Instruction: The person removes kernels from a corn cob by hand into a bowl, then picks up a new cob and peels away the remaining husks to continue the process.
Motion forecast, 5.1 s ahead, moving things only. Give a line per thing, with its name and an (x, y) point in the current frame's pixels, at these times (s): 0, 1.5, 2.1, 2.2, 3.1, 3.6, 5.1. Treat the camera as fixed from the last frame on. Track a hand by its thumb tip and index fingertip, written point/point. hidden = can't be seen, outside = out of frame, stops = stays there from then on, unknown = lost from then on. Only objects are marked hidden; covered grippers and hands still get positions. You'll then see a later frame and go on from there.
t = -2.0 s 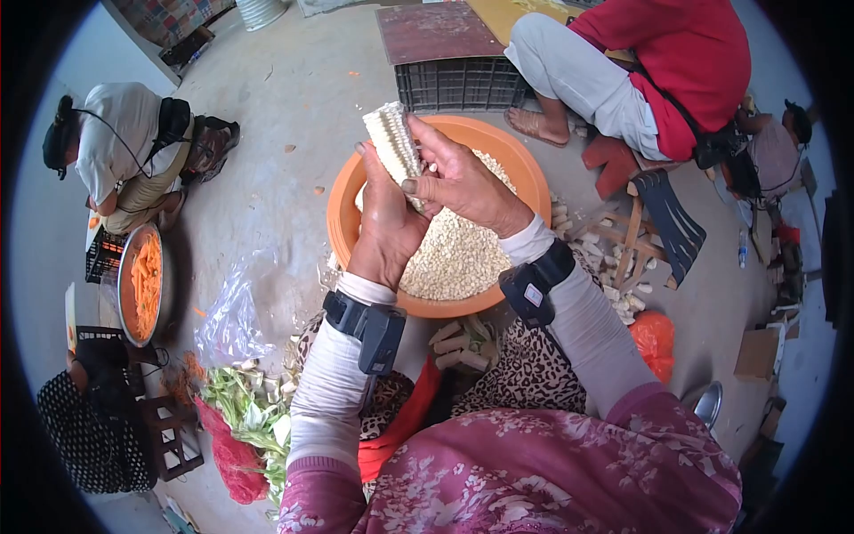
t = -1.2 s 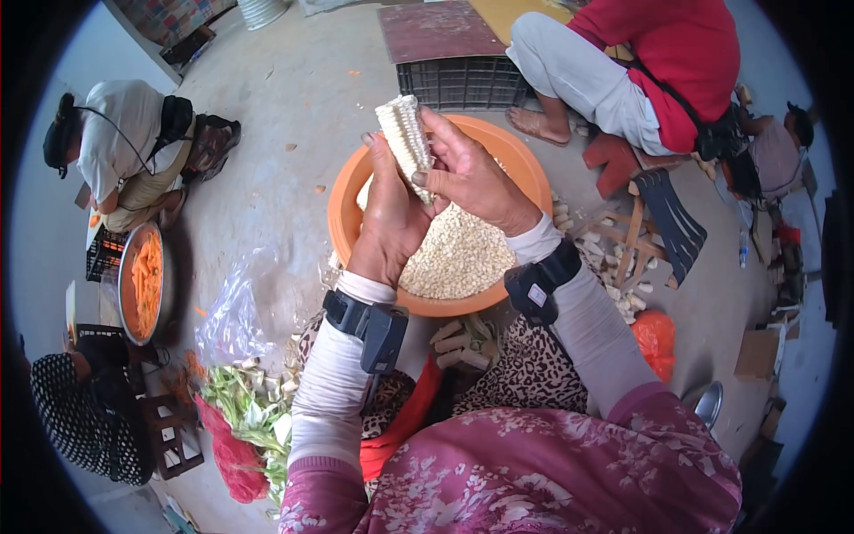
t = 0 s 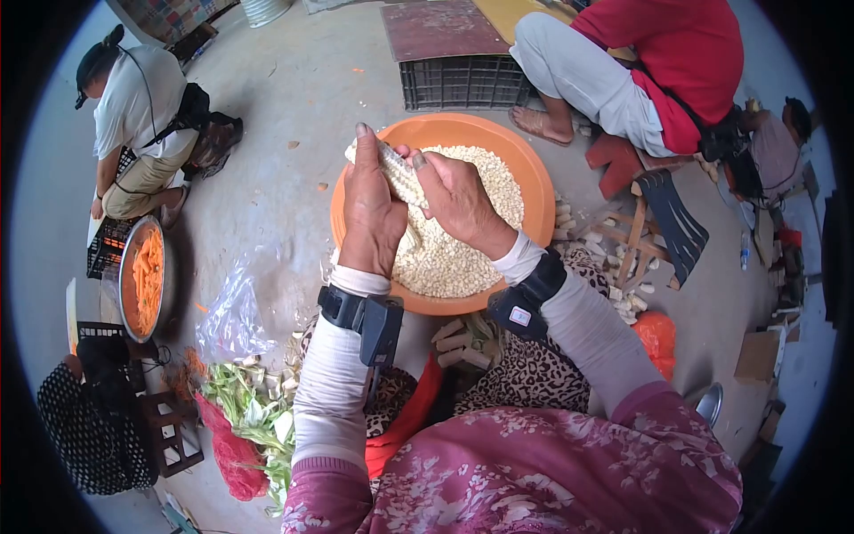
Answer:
white corn cob: (399, 171) (401, 169) (395, 153) stops
left hand: (356, 129)/(390, 142) (383, 130)/(388, 136) (417, 132)/(380, 129) stops
right hand: (415, 169)/(408, 165) (427, 152)/(429, 160) (405, 193)/(404, 192) (406, 195)/(405, 191) (403, 210)/(405, 190) (404, 202)/(408, 185) (403, 203)/(402, 189)

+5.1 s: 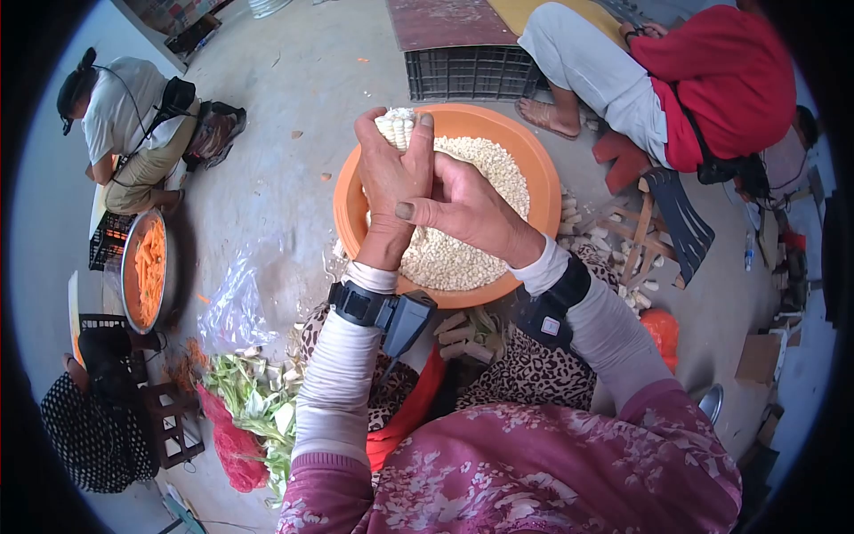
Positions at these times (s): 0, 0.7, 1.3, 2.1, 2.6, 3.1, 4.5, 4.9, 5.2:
white corn cob: (402, 140) (403, 141) (423, 168) (417, 150) (397, 169) (388, 169) (384, 173) stops
left hand: (424, 119)/(384, 114) (426, 121)/(387, 118) (374, 111)/(415, 120) (343, 124)/(368, 129) (328, 120)/(385, 128) (328, 124)/(376, 132) (329, 134)/(367, 135) (342, 128)/(378, 136) (345, 127)/(380, 136)
right hand: (406, 198)/(406, 182) (402, 217)/(406, 175) (428, 152)/(436, 149) (430, 173)/(428, 154) (428, 156)/(418, 179) (412, 182)/(409, 191) (414, 179)/(409, 191) (405, 185)/(404, 193) (417, 176)/(413, 199)

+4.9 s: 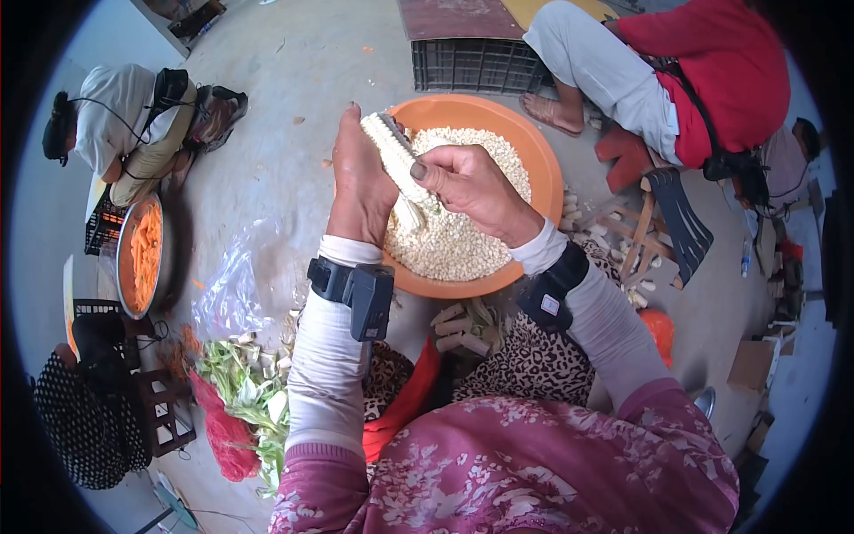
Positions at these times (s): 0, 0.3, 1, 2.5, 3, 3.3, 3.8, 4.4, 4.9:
white corn cob: (396, 158) (396, 160) (402, 167) (411, 172) (419, 173) (415, 173) (424, 178) (432, 179) (434, 178)
left hand: (348, 111)/(385, 120) (352, 109)/(387, 119) (362, 109)/(397, 122) (377, 110)/(406, 127) (388, 109)/(418, 126) (380, 110)/(413, 128) (392, 111)/(422, 129) (406, 111)/(438, 123) (413, 111)/(441, 126)
right hand: (412, 169)/(409, 178) (425, 161)/(419, 184) (416, 178)/(414, 191) (421, 167)/(425, 195) (421, 156)/(421, 185) (431, 151)/(424, 182) (426, 155)/(422, 178) (434, 143)/(430, 166) (445, 133)/(442, 168)

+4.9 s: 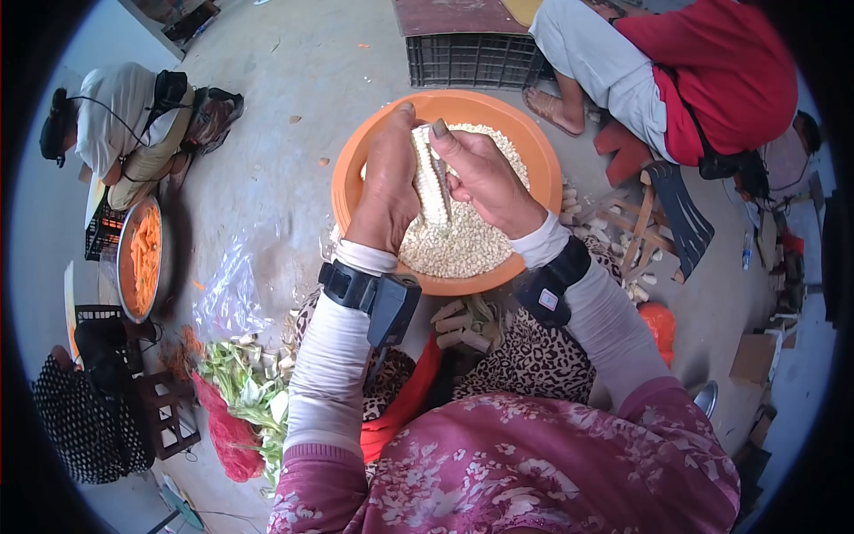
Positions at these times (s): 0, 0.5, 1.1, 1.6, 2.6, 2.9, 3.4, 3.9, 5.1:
white corn cob: (430, 175) (429, 176) (433, 176) (424, 166) (459, 121) stops
left hand: (407, 108)/(435, 122) (404, 109)/(429, 124) (406, 114)/(429, 126) (382, 110)/(407, 118) (401, 92)/(433, 121) (406, 91)/(434, 124) (414, 99)/(428, 118) (418, 108)/(430, 119) (428, 101)/(436, 124)
right hand: (439, 128)/(437, 165) (437, 127)/(432, 162) (452, 121)/(426, 144) (447, 124)/(438, 139) (491, 96)/(459, 119) (490, 94)/(458, 108) stops

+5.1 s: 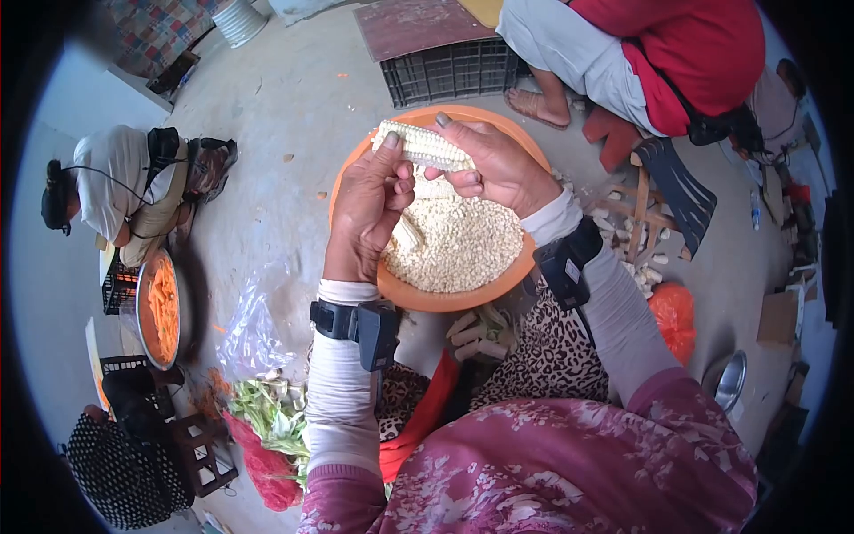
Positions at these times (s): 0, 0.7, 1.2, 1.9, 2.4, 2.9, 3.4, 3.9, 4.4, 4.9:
left hand: (389, 134)/(402, 154) (402, 141)/(413, 166) (401, 142)/(419, 151) (416, 142)/(424, 157) (425, 152)/(428, 158) (434, 148)/(432, 154) (447, 153)/(435, 158) (458, 162)/(441, 155) (440, 176)/(434, 148) (372, 147)/(389, 146)
right hand: (446, 118)/(422, 138) (442, 121)/(427, 144) (442, 123)/(423, 144) (443, 123)/(426, 147) (452, 115)/(428, 135) (448, 125)/(427, 144) (450, 127)/(431, 148) (452, 129)/(431, 149) (455, 119)/(431, 135) (447, 123)/(439, 142)

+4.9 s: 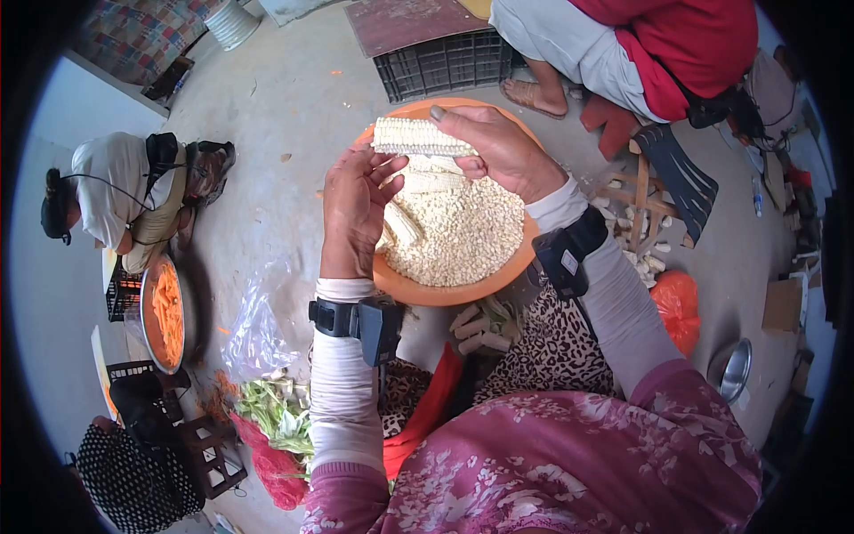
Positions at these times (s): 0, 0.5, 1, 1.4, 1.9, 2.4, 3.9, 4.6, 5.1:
left hand: (364, 143)/(381, 142) (406, 141)/(434, 152) (395, 129)/(445, 150) (391, 130)/(447, 164) (399, 131)/(440, 159) (393, 133)/(445, 162) (388, 132)/(443, 156) (387, 136)/(436, 160) (385, 137)/(434, 163)
right hand: (437, 116)/(430, 135) (476, 77)/(452, 92) (462, 95)/(448, 100) (463, 89)/(446, 97) (450, 95)/(440, 103) (442, 100)/(431, 105) (436, 107)/(420, 117) (429, 127)/(416, 132) (418, 134)/(415, 140)

